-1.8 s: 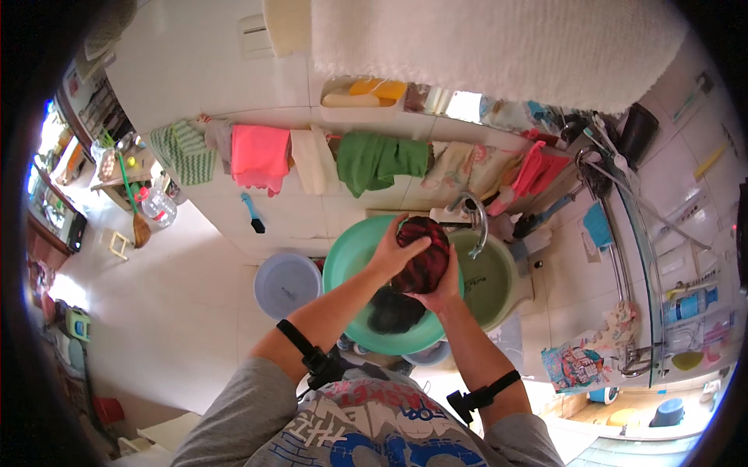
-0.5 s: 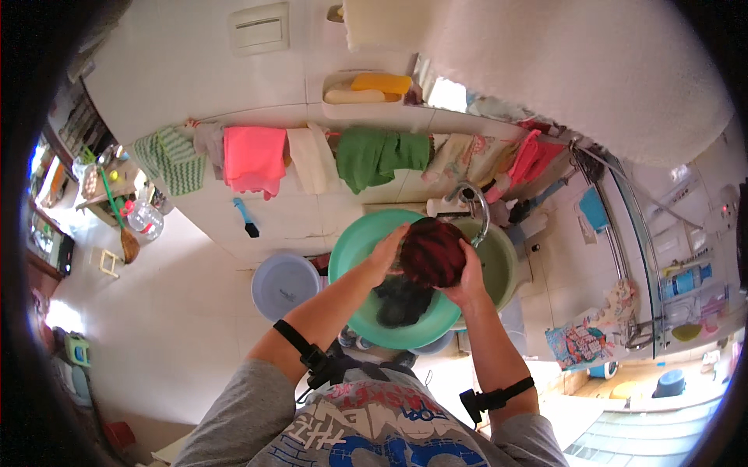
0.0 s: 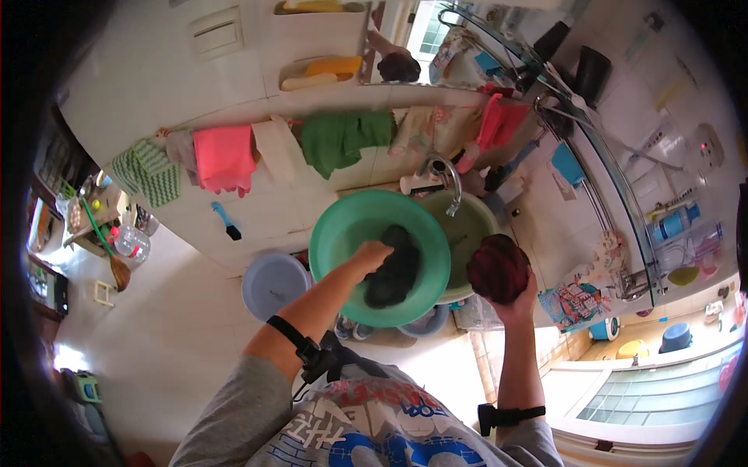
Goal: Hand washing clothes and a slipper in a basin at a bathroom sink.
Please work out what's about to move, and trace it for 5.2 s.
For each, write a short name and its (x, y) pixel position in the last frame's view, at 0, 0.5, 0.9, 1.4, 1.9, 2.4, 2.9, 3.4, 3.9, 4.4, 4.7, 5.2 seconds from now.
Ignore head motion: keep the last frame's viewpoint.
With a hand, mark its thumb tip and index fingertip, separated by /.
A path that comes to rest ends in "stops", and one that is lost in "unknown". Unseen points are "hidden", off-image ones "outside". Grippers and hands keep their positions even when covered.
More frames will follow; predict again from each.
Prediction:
dark red garment: (498, 269) (486, 312) (432, 318) (432, 318) hidden hidden hidden hidden hidden hidden hidden hidden
black sock: (386, 283) (391, 291) (393, 292) (387, 285) (381, 280) (376, 241) (363, 256) (380, 265) (370, 268) (387, 249) stops
left hand: (393, 251)/(390, 255) (396, 266)/(393, 271) (395, 269)/(392, 273) (377, 284)/(373, 260) (363, 288)/(364, 285) (377, 225)/(380, 229) (363, 254)/(352, 231) (368, 292)/(371, 269) (365, 245)/(354, 250) (375, 242)/(373, 247) (372, 240)/(363, 236) (369, 242)/(363, 241)
right hand: (530, 264)/(508, 248) (521, 307)/(504, 303) (511, 304)/(502, 304) (449, 280)/(443, 279) (395, 295)/(397, 272) (386, 239)/(385, 224) (391, 275)/(385, 253) (384, 268)/(391, 254) (373, 252)/(366, 256) (390, 241)/(380, 240) (392, 242)/(383, 242) (392, 234)/(381, 235)

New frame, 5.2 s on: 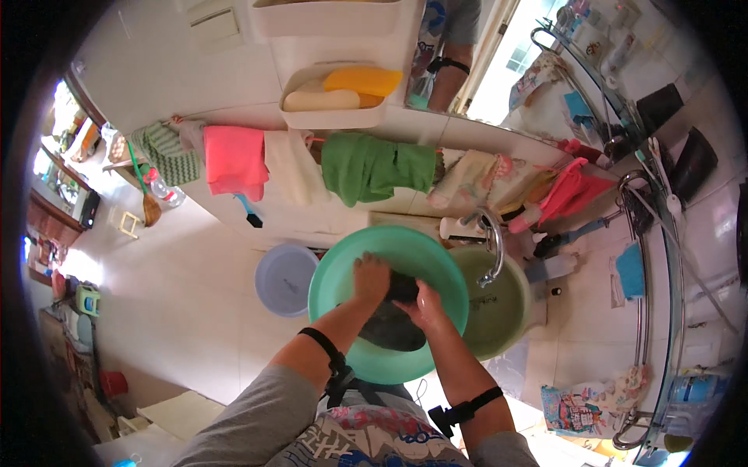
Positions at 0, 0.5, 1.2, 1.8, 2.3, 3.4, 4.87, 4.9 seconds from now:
black sock: (402, 287) (418, 284) (393, 303) (386, 315) (409, 303) (419, 299) (416, 293) (414, 292)
left hand: (390, 274)/(384, 271) (419, 283)/(409, 279) (381, 299)/(386, 282) (382, 298)/(385, 281) (410, 287)/(406, 284) (412, 282)/(401, 275) (419, 278)/(412, 279) (411, 276)/(405, 276)
right hand: (417, 275)/(406, 271) (423, 273)/(407, 267) (396, 320)/(406, 291) (389, 338)/(388, 316) (416, 287)/(403, 283) (421, 282)/(403, 278) (419, 277)/(404, 273) (418, 277)/(405, 274)

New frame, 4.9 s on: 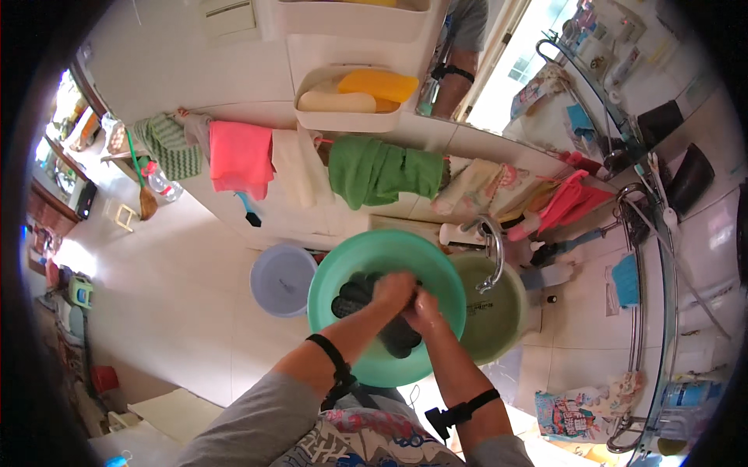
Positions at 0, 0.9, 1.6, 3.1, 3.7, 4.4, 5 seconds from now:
black sock: (411, 297) (417, 288) (414, 299) (486, 402) (423, 388) hidden hidden
black patterned insole: hidden hidden hidden (380, 333) (380, 333) (396, 317) (400, 308)
dark insole: hidden hidden hidden (367, 346) (367, 346) (375, 315) (379, 321)
left hand: (409, 281)/(403, 280) (420, 271)/(423, 269) (416, 288)/(418, 277) (439, 345)/(438, 339) (414, 334)/(411, 329) (368, 320)/(377, 296) (379, 317)/(373, 309)
right hand: (417, 282)/(403, 278) (429, 272)/(421, 269) (421, 276)/(405, 275) (503, 391)/(490, 381) (499, 374)/(495, 372) (390, 334)/(397, 323) (397, 311)/(419, 310)

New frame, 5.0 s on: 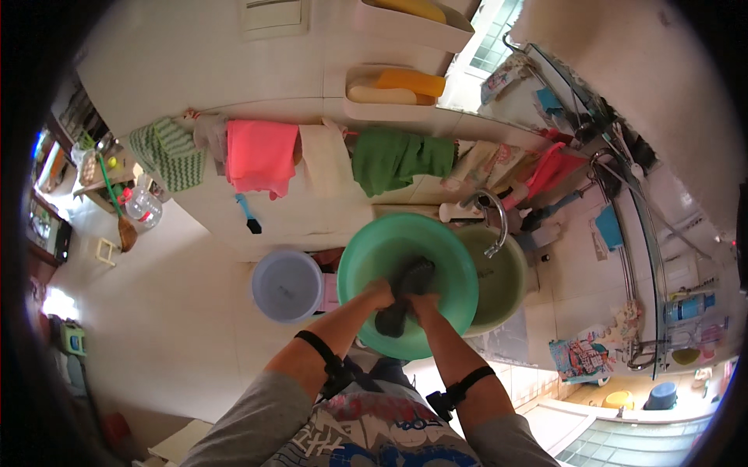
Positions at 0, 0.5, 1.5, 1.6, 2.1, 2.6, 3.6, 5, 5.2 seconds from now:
black patterned insole: (409, 288) (412, 279) (407, 307) (412, 304) (409, 305) (417, 285) (392, 281) (429, 279) (407, 282)
dark insole: (394, 304) (374, 281) (403, 271) (403, 271) (403, 271) (388, 288) hidden (410, 279) (413, 287)
left hand: (390, 302)/(382, 296) (371, 278)/(356, 263) (408, 281)/(400, 264) (416, 285)/(407, 267) (408, 286)/(403, 272) (398, 283)/(395, 269) (407, 273)/(397, 265) (390, 267)/(380, 270) (393, 274)/(379, 277)
right hand: (403, 295)/(422, 290) (410, 278)/(411, 274) (426, 272)/(398, 275) (433, 270)/(406, 271) (433, 267)/(402, 269) (418, 272)/(403, 273) (416, 280)/(390, 277) (428, 282)/(420, 276) (411, 294)/(412, 287)

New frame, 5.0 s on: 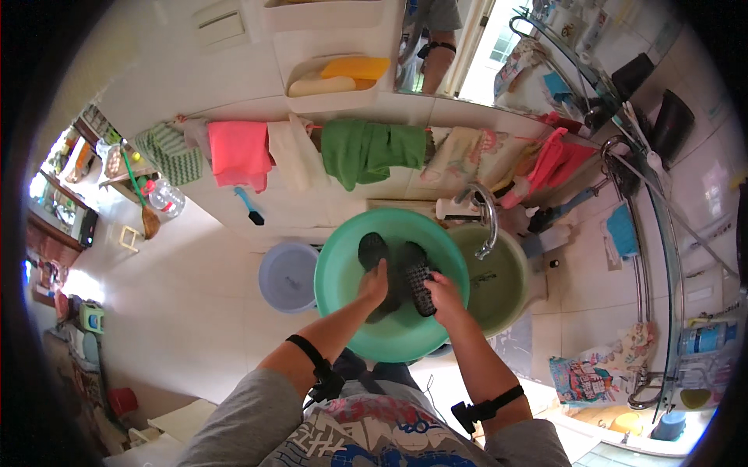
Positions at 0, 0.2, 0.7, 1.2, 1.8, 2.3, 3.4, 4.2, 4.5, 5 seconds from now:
black patterned insole: (418, 279) (400, 280) (403, 287) (387, 291) (405, 299) (407, 313) (396, 266) (402, 267) (386, 266) (396, 276)
left hand: (387, 263)/(380, 266) (391, 270)/(379, 272) (401, 283)/(388, 263) (403, 276)/(393, 261) (415, 275)/(395, 259) (421, 285)/(415, 268) (415, 281)/(402, 268) (419, 302)/(422, 286) (397, 272)/(385, 252) (405, 311)/(398, 314)
right hand: (425, 282)/(418, 275) (409, 293)/(413, 286) (417, 270)/(395, 270) (412, 273)/(385, 275) (426, 270)/(404, 265) (433, 269)/(411, 265) (418, 270)/(392, 267) (432, 268)/(405, 267) (412, 271)/(381, 274) (401, 274)/(406, 276)

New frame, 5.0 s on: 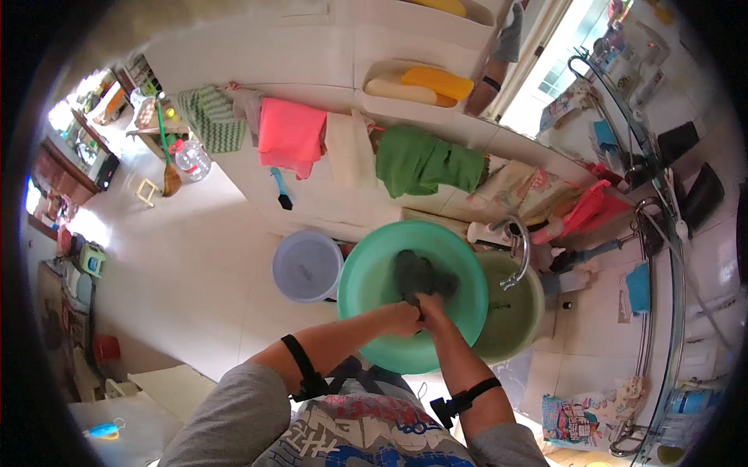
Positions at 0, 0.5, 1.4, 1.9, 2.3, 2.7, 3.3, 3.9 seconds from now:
black patterned insole: (410, 287) (407, 305) (473, 326) (499, 411) (433, 363) (433, 363) hidden hidden
left hand: (416, 324)/(408, 325) (394, 307)/(390, 301) (397, 331)/(412, 314) (396, 333)/(405, 303) (395, 333)/(398, 307) (401, 324)/(404, 303) (428, 303)/(422, 280) (435, 300)/(429, 282)
right hand: (417, 287)/(421, 289) (409, 300)/(422, 289) (482, 333)/(486, 327) (509, 417)/(507, 411) (491, 388)/(486, 394) (476, 350)/(467, 349) (437, 295)/(418, 289) (450, 282)/(426, 276)

